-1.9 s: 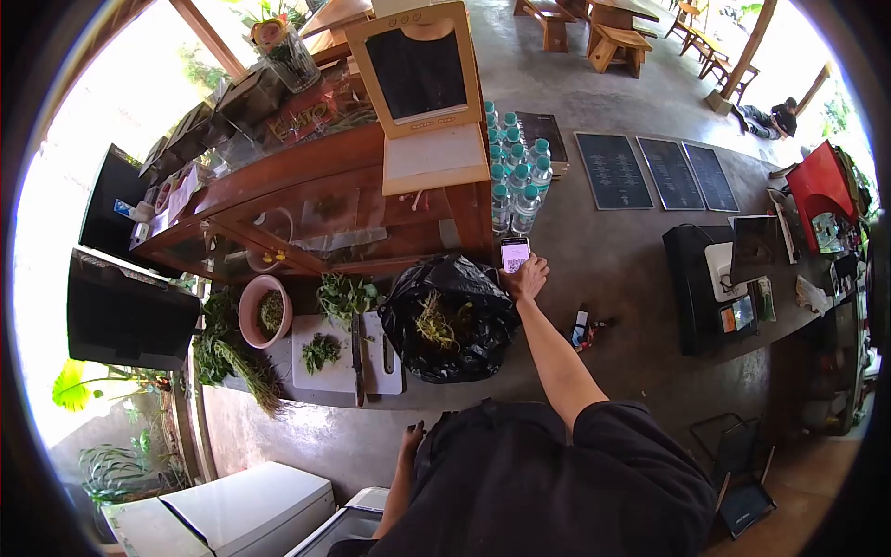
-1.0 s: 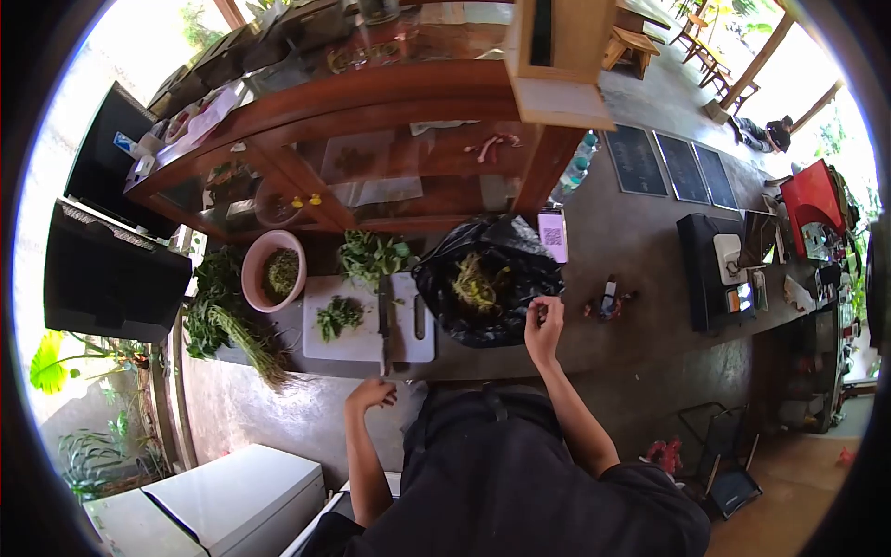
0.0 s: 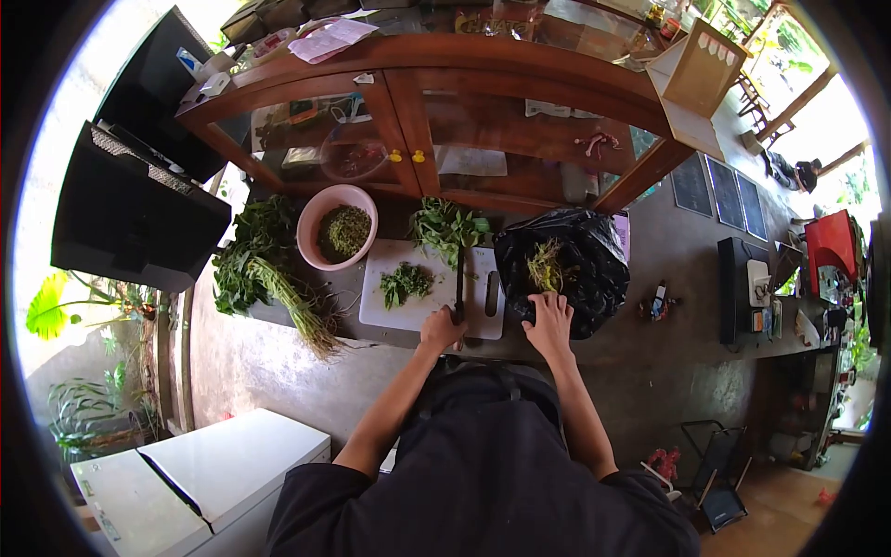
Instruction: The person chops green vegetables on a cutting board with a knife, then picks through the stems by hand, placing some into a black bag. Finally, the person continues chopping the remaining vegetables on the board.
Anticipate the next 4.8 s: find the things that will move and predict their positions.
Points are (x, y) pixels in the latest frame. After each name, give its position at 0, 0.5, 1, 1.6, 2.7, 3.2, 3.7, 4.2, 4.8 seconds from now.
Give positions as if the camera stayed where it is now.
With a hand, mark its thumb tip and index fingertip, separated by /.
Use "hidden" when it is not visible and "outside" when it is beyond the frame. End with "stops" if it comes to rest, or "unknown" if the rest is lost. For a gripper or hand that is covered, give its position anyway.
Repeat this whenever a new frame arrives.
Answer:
kitchen knife: (459, 290) (461, 291) (462, 287) (475, 289) (474, 288) (464, 304) (463, 317) stops
small bunch of green stems: hidden hidden (389, 296) (387, 299) (385, 298) (426, 302) (436, 304) stops
left hand: (465, 322)/(451, 316) (458, 322)/(455, 316) (400, 296)/(385, 287) (394, 296)/(388, 291) (393, 291)/(390, 286) (430, 302)/(430, 294) (436, 302)/(436, 295) stops
right hand: (529, 318)/(533, 296) (459, 322)/(474, 306) (457, 319)/(471, 306) (468, 322)/(483, 302) (472, 318)/(485, 302) (477, 336)/(484, 318) (485, 347)/(478, 321) (492, 351)/(482, 325) (495, 355)/(481, 326)

